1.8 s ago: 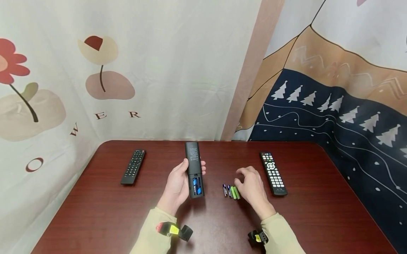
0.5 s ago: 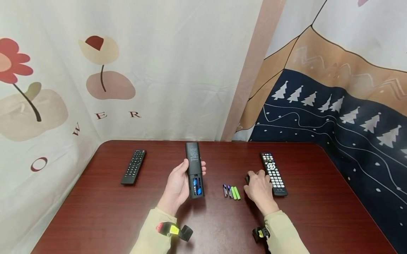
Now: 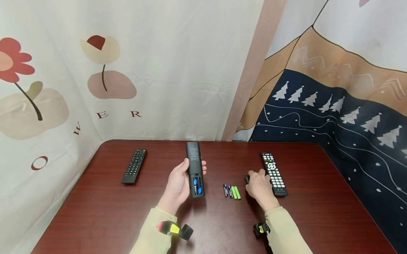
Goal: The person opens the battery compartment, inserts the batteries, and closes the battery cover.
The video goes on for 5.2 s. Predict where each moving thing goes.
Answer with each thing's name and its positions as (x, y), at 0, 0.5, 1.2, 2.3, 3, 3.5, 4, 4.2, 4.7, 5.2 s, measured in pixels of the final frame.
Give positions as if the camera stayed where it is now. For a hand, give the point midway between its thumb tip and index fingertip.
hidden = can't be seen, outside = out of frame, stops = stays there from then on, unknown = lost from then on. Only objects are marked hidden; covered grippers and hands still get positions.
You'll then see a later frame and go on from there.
wide black battery cover: (247, 180) (248, 179) (244, 175) (231, 177) (220, 180) (215, 181) (210, 182) (208, 182) (205, 181) (202, 181)
right hand: (245, 181) (244, 180) (237, 175) (223, 176) (213, 178) (207, 179) (202, 179) (199, 179) (197, 178) (195, 179)

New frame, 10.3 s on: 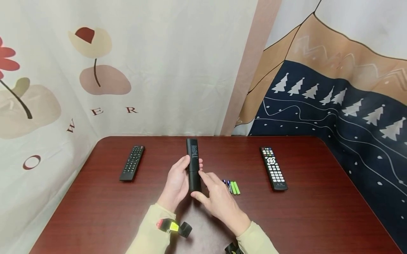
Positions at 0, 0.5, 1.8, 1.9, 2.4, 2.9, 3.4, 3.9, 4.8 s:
long black remote control: (193, 166) (190, 167) (173, 161) (172, 161) (166, 159) (161, 162) (158, 163) (154, 164) (153, 165)
left hand: (187, 155) (185, 155) (171, 151) (170, 151) (164, 152) (157, 153) (153, 156) (151, 157) (150, 156)
right hand: (190, 183) (194, 182) (211, 173) (213, 171) (221, 169) (228, 167) (239, 164) (256, 159) (267, 164)

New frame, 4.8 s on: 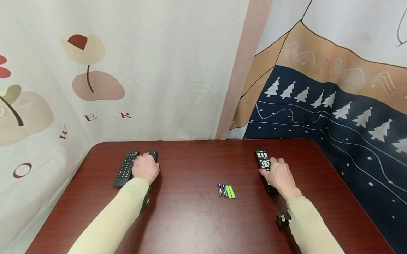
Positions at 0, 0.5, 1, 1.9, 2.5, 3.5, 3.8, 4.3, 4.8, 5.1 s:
remote control with white buttons: (268, 171) (267, 171) (267, 171) (258, 170) (249, 170) (237, 170) (235, 171) (228, 172) stops
left hand: (144, 161) (144, 160) (149, 159) (161, 162) (170, 165) (192, 169) (198, 171) (210, 177) (217, 180) (219, 179)
right hand: (262, 166) (261, 169) (261, 170) (252, 167) (244, 167) (232, 168) (229, 169) (224, 168) (221, 168) (220, 166)

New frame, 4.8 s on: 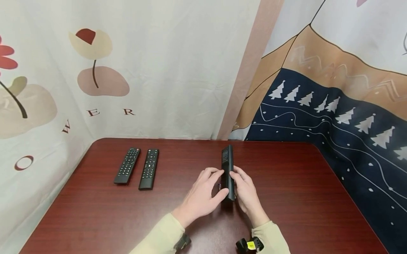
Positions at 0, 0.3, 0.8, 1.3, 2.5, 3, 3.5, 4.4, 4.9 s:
remote control with white buttons: (228, 173) (228, 171) (225, 163) (224, 161) (224, 162) (222, 162) (223, 162) (227, 161) (231, 160)
narrow black battery cover: (225, 183) (224, 182) (223, 175) (223, 172) (220, 169) (215, 170) (211, 168) (202, 175) (197, 174)
left hand: (220, 180) (221, 179) (220, 173) (222, 173) (217, 170) (214, 169) (210, 166) (198, 169) (193, 173)
right hand: (224, 168) (223, 167) (222, 159) (221, 155) (221, 156) (219, 156) (220, 156) (224, 156) (228, 156)

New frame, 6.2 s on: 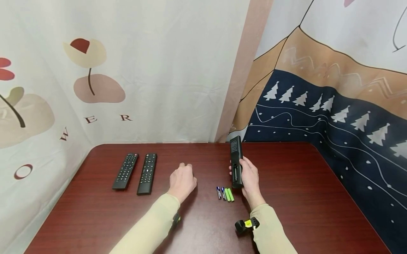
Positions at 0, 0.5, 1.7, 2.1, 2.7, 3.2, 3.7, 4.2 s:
remote control with white buttons: (237, 162) (238, 163) (238, 164) (238, 165) (237, 165) (234, 164) (231, 165) (228, 165)
purple and silver battery: (219, 193) (219, 193) (219, 193) (219, 192) (218, 190) (219, 181) (220, 175) (222, 172)
left hand: (185, 176) (193, 174) (213, 191) (214, 194) (213, 193) (214, 183) (217, 177) (218, 173)
right hand: (234, 157) (235, 158) (236, 159) (236, 160) (235, 160) (232, 159) (228, 160) (225, 161)

